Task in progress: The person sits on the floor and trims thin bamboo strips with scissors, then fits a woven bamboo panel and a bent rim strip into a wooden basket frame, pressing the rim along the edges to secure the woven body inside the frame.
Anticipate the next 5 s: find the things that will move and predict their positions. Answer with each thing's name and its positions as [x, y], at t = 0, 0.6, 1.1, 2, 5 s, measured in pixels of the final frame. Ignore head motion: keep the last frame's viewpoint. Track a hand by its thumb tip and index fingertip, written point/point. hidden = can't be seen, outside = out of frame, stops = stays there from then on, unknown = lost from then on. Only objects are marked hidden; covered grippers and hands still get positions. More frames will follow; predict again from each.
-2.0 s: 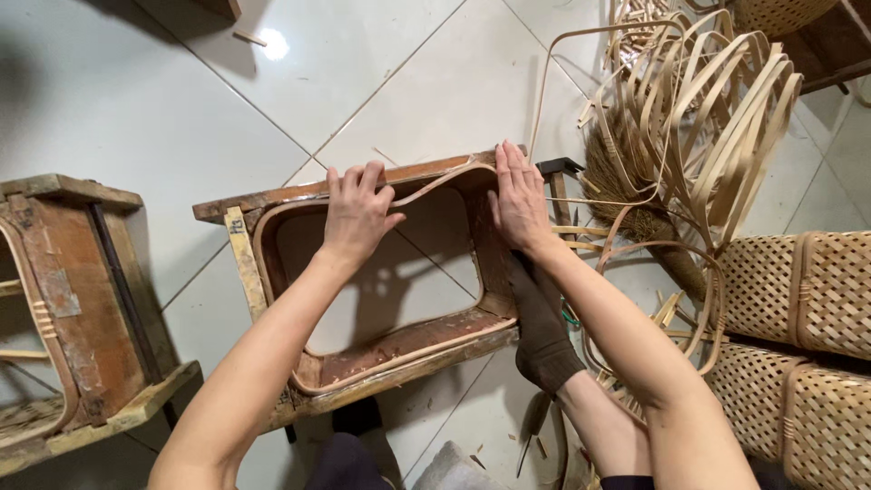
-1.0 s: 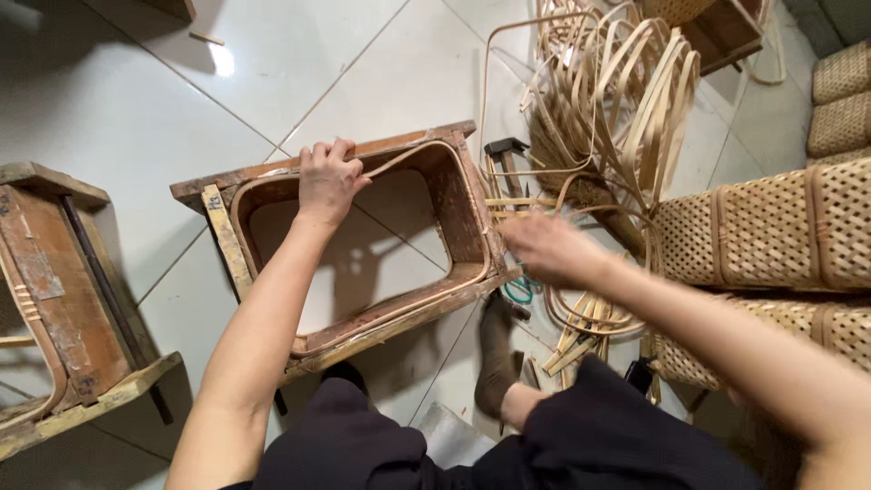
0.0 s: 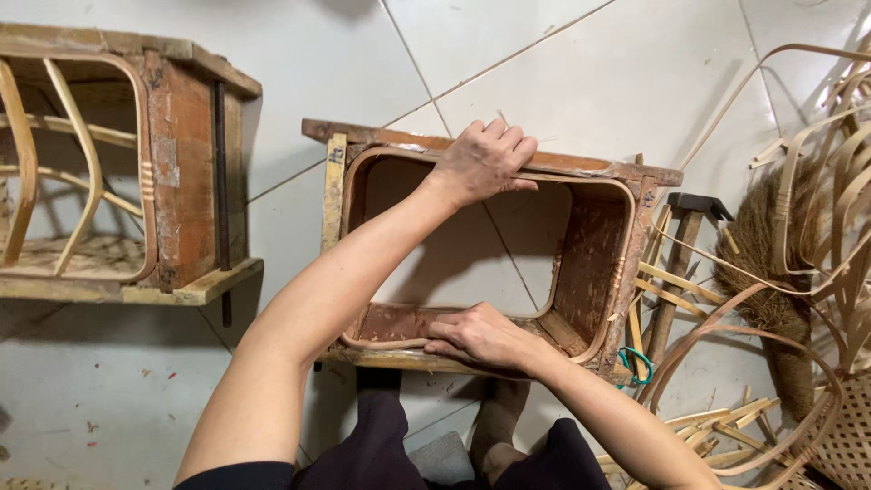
reddish-brown bamboo rim hoop: [524, 176] [481, 172] [483, 177] [516, 178] [499, 183]
left hand: [529, 193]/[512, 153] [443, 387]/[452, 334] [462, 278]/[463, 236] [502, 186]/[499, 173] outside
right hand: [428, 350]/[440, 341] [489, 380]/[475, 336] [508, 298]/[503, 266] [611, 213]/[613, 169] [590, 251]/[586, 226]

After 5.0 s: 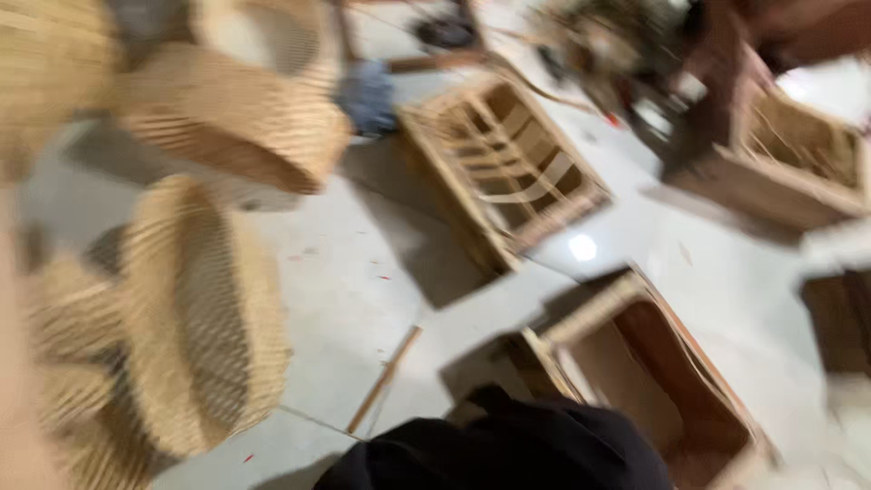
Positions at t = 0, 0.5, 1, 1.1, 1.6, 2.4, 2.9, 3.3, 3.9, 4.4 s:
woven bamboo panel loop: hidden [580, 244] [686, 483] [684, 471] [631, 407] [625, 344] [616, 389] [627, 404] [582, 389] [564, 386]
left hand: [59, 21]/outside [556, 290]/[566, 307] [496, 421]/[532, 434] [531, 423]/[542, 426] [643, 383]/[662, 381] [585, 179]/[591, 167] [575, 285]/[586, 277] [606, 337]/[604, 309] [553, 315]/[532, 297] [575, 358]/[575, 310]
right hand: [638, 485]/[649, 463] outside [708, 452]/[736, 434] [683, 420]/[691, 406] [656, 429]/[659, 415] [654, 392]/[647, 370] [617, 429]/[621, 401] [623, 443]/[629, 410] [591, 402]/[588, 395] [568, 390]/[569, 384]

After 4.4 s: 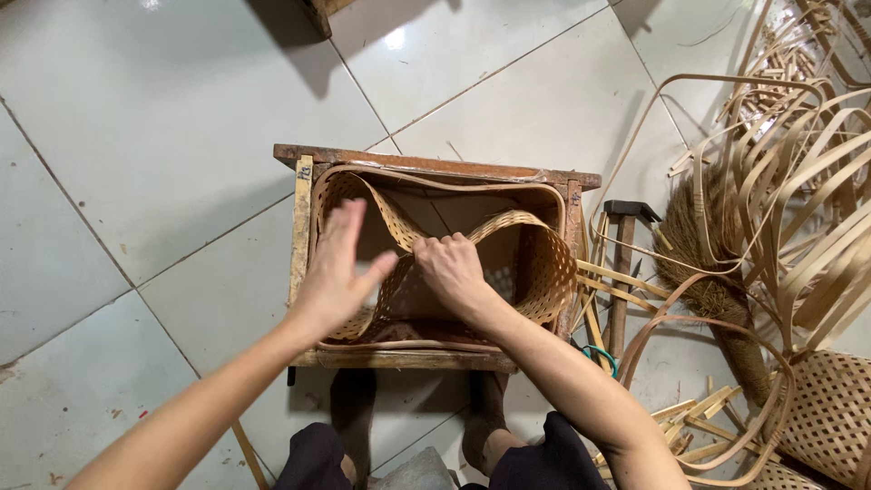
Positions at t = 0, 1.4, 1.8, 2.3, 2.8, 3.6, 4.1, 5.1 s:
woven bamboo panel loop: [429, 259] [437, 320] [431, 312] [428, 313] [430, 316] [423, 325] [428, 330] [426, 332]
left hand: [392, 257]/[355, 204] [454, 317]/[452, 297] [381, 203]/[366, 150] [336, 181]/[341, 145] [453, 392]/[451, 325] [454, 390]/[463, 339] [474, 204]/[466, 151] [455, 207]/[452, 166]
right hand: [434, 257]/[431, 252] [543, 285]/[547, 262] [520, 243]/[514, 208] [461, 211]/[450, 191] [544, 206]/[558, 153] [554, 203]/[563, 153] [483, 193]/[480, 181] [393, 233]/[385, 219]

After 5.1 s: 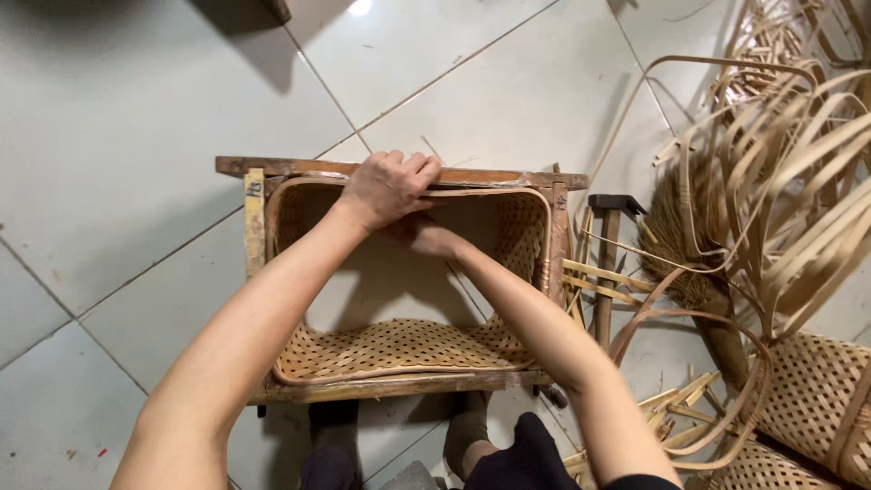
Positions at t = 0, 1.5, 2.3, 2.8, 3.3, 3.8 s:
woven bamboo panel loop: [408, 343] [394, 336] [399, 333] [388, 344] [404, 345] [430, 361]
left hand: [433, 206]/[429, 162] [417, 373]/[410, 360] [407, 378]/[406, 358] [390, 403]/[393, 371] [369, 403]/[375, 368] [391, 300]/[397, 255]
right hand: [368, 238]/[359, 221] [436, 371]/[426, 352] [435, 373]/[418, 352] [408, 345]/[401, 320] [525, 238]/[520, 219] [587, 229]/[583, 228]

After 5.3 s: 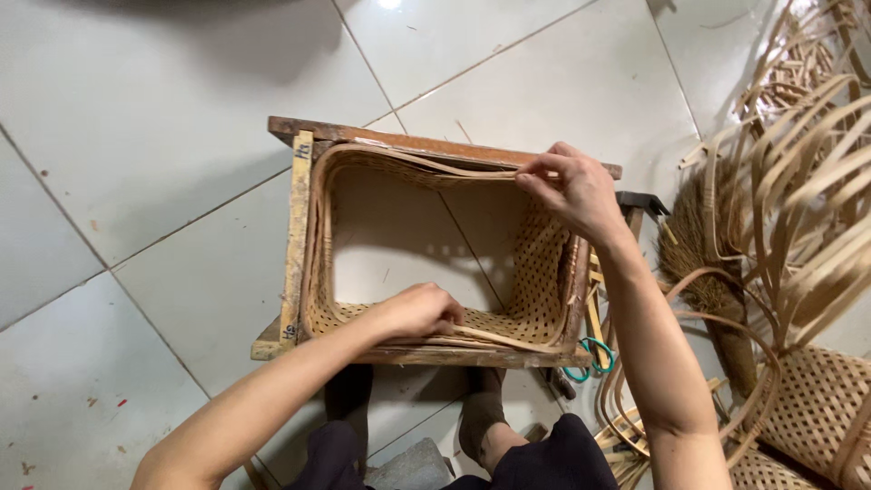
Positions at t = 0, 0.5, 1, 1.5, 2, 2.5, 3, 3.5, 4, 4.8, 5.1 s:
pale bamboo strip hoop: [456, 173] [453, 179] [453, 181] [440, 191] [439, 195] [452, 181] [455, 179] [447, 179] stops
left hand: [449, 332]/[457, 324] [432, 315]/[437, 305] [427, 309]/[436, 309] [442, 314]/[442, 318] [446, 313]/[442, 318] [534, 309]/[555, 257] [508, 277]/[530, 242] [407, 205]/[417, 182] [416, 205]/[421, 197] [421, 224]/[420, 220] [353, 302]/[341, 282]
right hand: [520, 180]/[526, 180] [567, 212]/[562, 210] [549, 218]/[545, 190] [528, 212]/[518, 200] [514, 218]/[505, 204] [561, 225]/[562, 191] [554, 214]/[554, 180] [553, 278]/[539, 228] [551, 271]/[531, 223] [441, 305]/[431, 296] [426, 310]/[421, 302]

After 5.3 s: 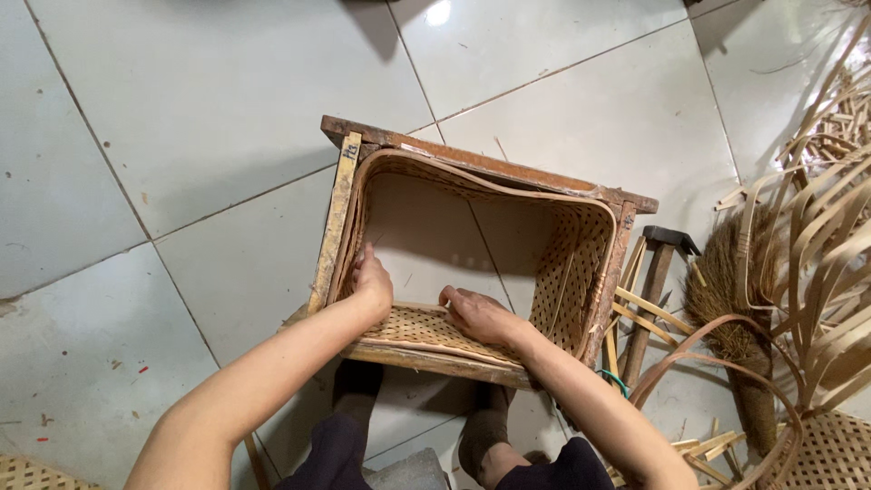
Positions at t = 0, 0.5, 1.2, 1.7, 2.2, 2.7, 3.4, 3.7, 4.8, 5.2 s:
pale bamboo strip hoop: hidden hidden hidden hidden hidden hidden hidden hidden [579, 322] [517, 358]
left hand: [371, 305]/[361, 284] [374, 304]/[392, 306] [468, 190]/[476, 184] [472, 184]/[481, 165] [451, 235]/[471, 211] [417, 360]/[417, 346] [371, 370]/[388, 343] [352, 364]/[370, 337] [410, 286]/[419, 243] [403, 291]/[408, 255]
right hand: [438, 310]/[438, 298] [449, 312]/[450, 307] [511, 203]/[512, 185] [499, 192]/[514, 178] [480, 245]/[488, 217] [434, 365]/[434, 348] [408, 386]/[406, 349] [637, 314]/[640, 295] [680, 359]/[674, 349] [514, 370]/[480, 336]

